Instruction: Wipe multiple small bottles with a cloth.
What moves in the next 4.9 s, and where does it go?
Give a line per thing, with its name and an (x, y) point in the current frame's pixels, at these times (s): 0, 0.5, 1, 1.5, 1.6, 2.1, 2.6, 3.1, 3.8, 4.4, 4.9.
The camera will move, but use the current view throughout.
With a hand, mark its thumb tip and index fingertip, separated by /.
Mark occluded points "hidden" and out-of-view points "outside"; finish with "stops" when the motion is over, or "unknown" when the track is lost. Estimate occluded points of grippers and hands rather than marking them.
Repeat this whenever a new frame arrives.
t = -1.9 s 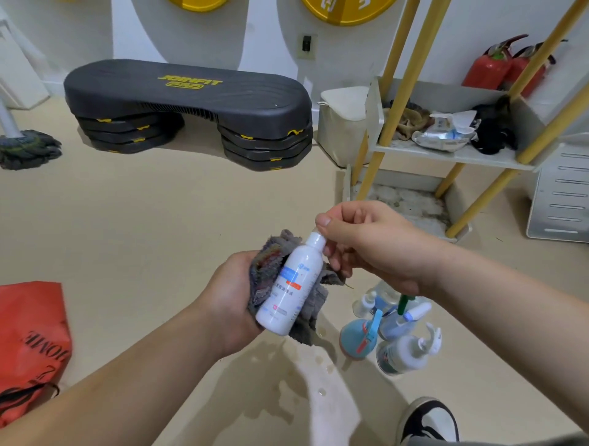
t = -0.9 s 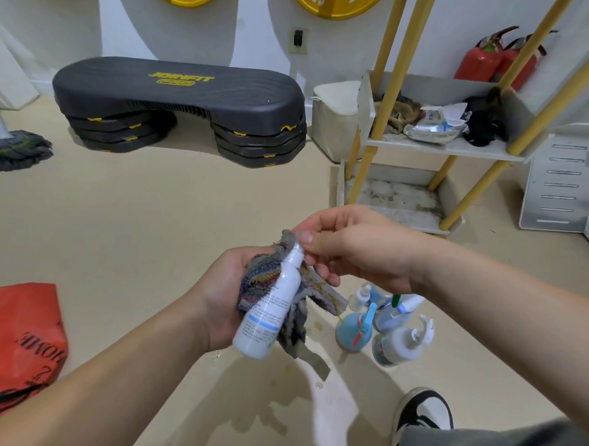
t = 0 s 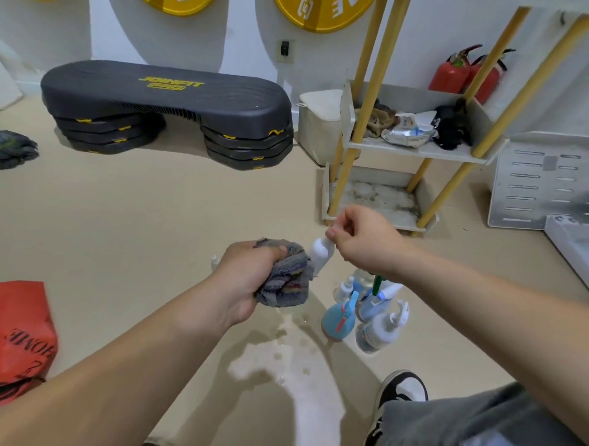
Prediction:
gray striped cloth: (285, 274) (243, 320) (265, 320) (242, 314) (232, 314) (193, 308) (195, 316) (212, 276) (222, 219) (286, 204) (283, 211)
small white spray bottle: (319, 255) (322, 272) (324, 285) (326, 295) stops
small white spray bottle: hidden (229, 277) (229, 277) (229, 277) (229, 277) (224, 276) (225, 282) (247, 240) (278, 221) (298, 184) (286, 201)
left hand: (286, 254)/(296, 254) (242, 300)/(244, 299) (260, 308)/(270, 313) (238, 303)/(246, 305) (225, 303)/(231, 306) (184, 306)/(188, 300) (187, 307)/(186, 306) (203, 261)/(213, 260) (203, 196)/(226, 186) (285, 191)/(285, 180) (283, 196)/(290, 190)
right hand: (330, 228)/(336, 233) (329, 254)/(331, 256) (336, 293)/(332, 292) (288, 285)/(293, 287) (265, 285)/(270, 287) (221, 276)/(228, 274) (220, 286)/(232, 278) (250, 232)/(244, 238) (276, 205)/(276, 213) (287, 206)/(283, 205) (287, 237)/(277, 227)

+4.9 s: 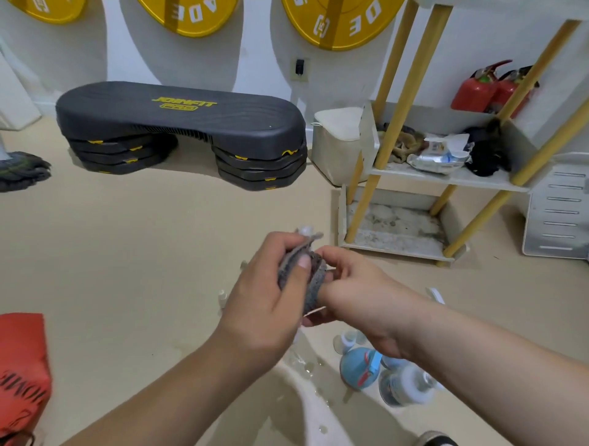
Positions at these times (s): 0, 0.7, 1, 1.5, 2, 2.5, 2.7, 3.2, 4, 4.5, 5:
gray striped cloth: (304, 273) (302, 265) (289, 275) (303, 269) (305, 321) (281, 257) (315, 268) (297, 300) (271, 255) (279, 315) (303, 254)
small white spray bottle: (306, 253) (313, 280) (302, 292) (317, 279) (321, 264) (322, 269) (327, 241) (314, 255) (314, 262) (304, 276) (318, 275)
left hand: (305, 255)/(312, 246) (306, 279)/(312, 288) (282, 253)/(293, 282) (306, 270)/(319, 289) (288, 283)/(318, 281) (294, 262)/(296, 261) (313, 277)/(320, 257) (298, 248)/(310, 257) (290, 259)/(289, 276) (301, 275)/(315, 269) (307, 276)/(320, 270)
right hand: (308, 298)/(295, 282) (312, 295)/(310, 282) (302, 288)/(306, 281) (304, 288)/(300, 276) (321, 261)/(319, 257) (323, 263)/(329, 258) (314, 283)/(304, 261) (302, 264)/(302, 253) (309, 254)/(319, 251) (326, 229)/(324, 239) (314, 258)/(322, 260)

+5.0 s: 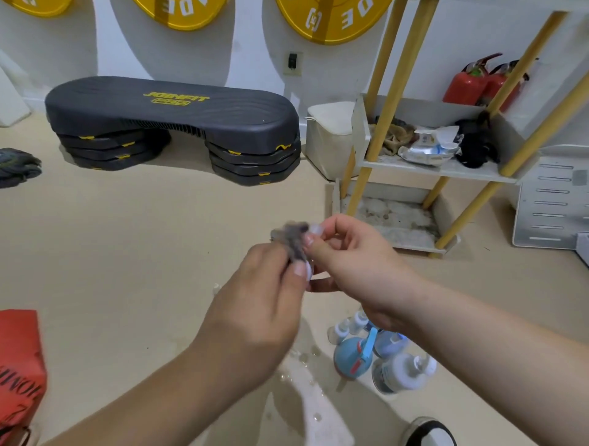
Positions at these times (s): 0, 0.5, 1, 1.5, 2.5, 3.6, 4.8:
gray striped cloth: (292, 241) (282, 239) (274, 300) (306, 241) (275, 273) (292, 251) (278, 311)
small white spray bottle: (308, 262) (296, 281) (295, 279) (301, 269) (309, 252) (305, 263) (300, 272)
left hand: (296, 262)/(310, 257) (275, 243)/(290, 267) (285, 256)/(297, 238) (304, 276)/(311, 236) (288, 280)/(298, 255) (302, 278)/(317, 226) (274, 262)/(308, 276)
right hand: (304, 245)/(312, 248) (305, 230)/(313, 238) (304, 230)/(301, 244) (316, 251)/(305, 247) (324, 225)/(323, 238) (306, 242)/(295, 244) (317, 227)/(317, 241)

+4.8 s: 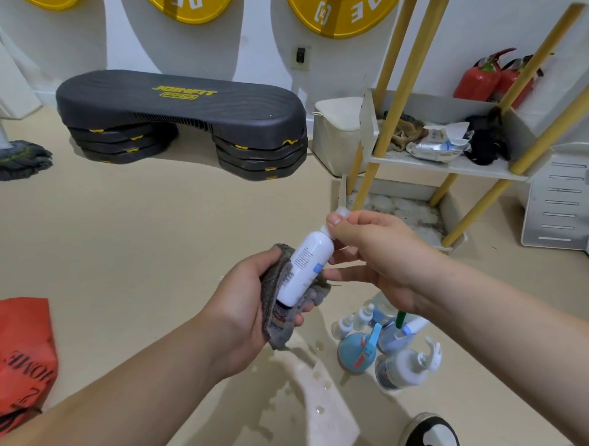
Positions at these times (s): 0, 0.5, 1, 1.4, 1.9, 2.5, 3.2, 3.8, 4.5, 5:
gray striped cloth: (283, 303) (302, 249) (288, 316) (284, 320) (276, 236) (281, 232) (293, 227) (247, 241) (301, 304) (292, 322)
small white spray bottle: (306, 265) (315, 265) (305, 267) (302, 267) (298, 306) (311, 301) (311, 304) (308, 288) (311, 254) (297, 264)
left hand: (281, 255)/(313, 270) (306, 262)/(316, 223) (286, 267)/(307, 279) (280, 266)/(295, 281) (293, 246)/(286, 218) (297, 249)/(297, 223) (308, 247)/(311, 222) (237, 195)/(249, 209) (284, 259)/(320, 271) (278, 266)/(303, 285)
right hand: (323, 221)/(324, 235) (314, 240)/(312, 245) (320, 220)/(322, 230) (303, 255)/(305, 221) (288, 277)/(273, 221) (294, 288)/(290, 231) (295, 289)/(293, 235) (297, 286)/(300, 278) (303, 245)/(315, 240) (314, 235)/(312, 244)

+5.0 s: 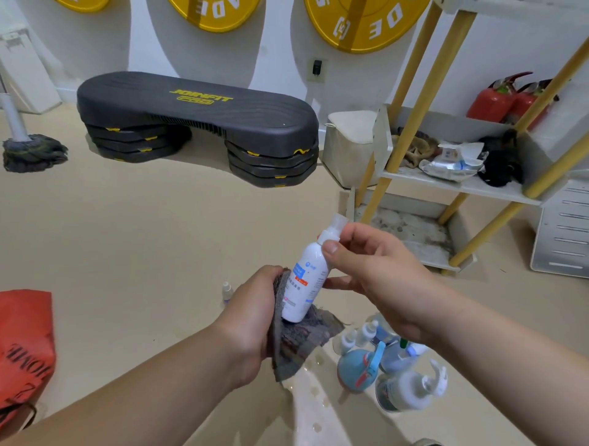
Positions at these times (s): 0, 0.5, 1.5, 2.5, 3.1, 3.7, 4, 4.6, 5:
gray striped cloth: (299, 336) (335, 242) (281, 278) (306, 245) (297, 338) (302, 266) (294, 298) (297, 302) (328, 279)
small white spray bottle: (307, 276) (315, 279) (312, 276) (331, 246) (309, 286) (314, 303) (296, 314) (311, 307) (340, 260)
left hand: (288, 277)/(313, 298) (303, 254)/(321, 240) (282, 240)/(299, 245) (309, 267)/(317, 230) (304, 293)/(335, 274) (322, 300)/(328, 253) (301, 300)/(322, 286) (318, 313)/(328, 283) (338, 312)/(335, 245)
right hand: (327, 248)/(324, 257) (319, 266)/(309, 251) (325, 249)/(312, 247) (335, 232)/(336, 236) (336, 249)/(320, 246) (321, 253)/(331, 271) (318, 268)/(322, 283) (323, 256)/(321, 270) (328, 242)/(343, 263)

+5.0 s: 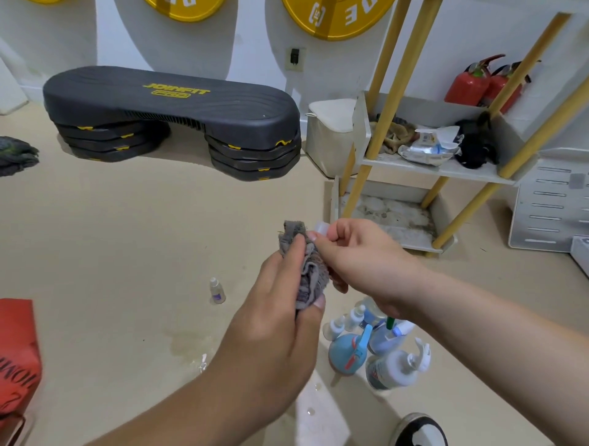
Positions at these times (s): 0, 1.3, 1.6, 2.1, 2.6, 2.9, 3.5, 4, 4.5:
gray striped cloth: (306, 267) (262, 312) (259, 310) (276, 308) (220, 345) (197, 334) (202, 315) (216, 276) (211, 273)
small white spray bottle: (319, 248) (321, 279) (311, 298) hidden hidden hidden hidden (327, 316) (327, 316)
small clear bottle with purple label: (217, 292) (217, 292) (217, 292) (217, 292) (217, 292) (217, 292) (219, 298) (240, 253) (288, 239)
left hand: (317, 298)/(311, 233) (248, 317)/(266, 318) (249, 314)/(259, 316) (274, 306)/(281, 310) (249, 302)/(235, 334) (199, 312)/(197, 306) (206, 290)/(207, 290) (233, 240)/(229, 250) (180, 238)/(215, 234)
right hand: (306, 231)/(322, 250) (334, 264)/(341, 268) (318, 291)/(322, 287) (335, 306)/(331, 299) (278, 291)/(282, 290) (256, 294)/(261, 296) (254, 291)/(258, 294) (244, 267)/(244, 253) (290, 243)/(281, 247)

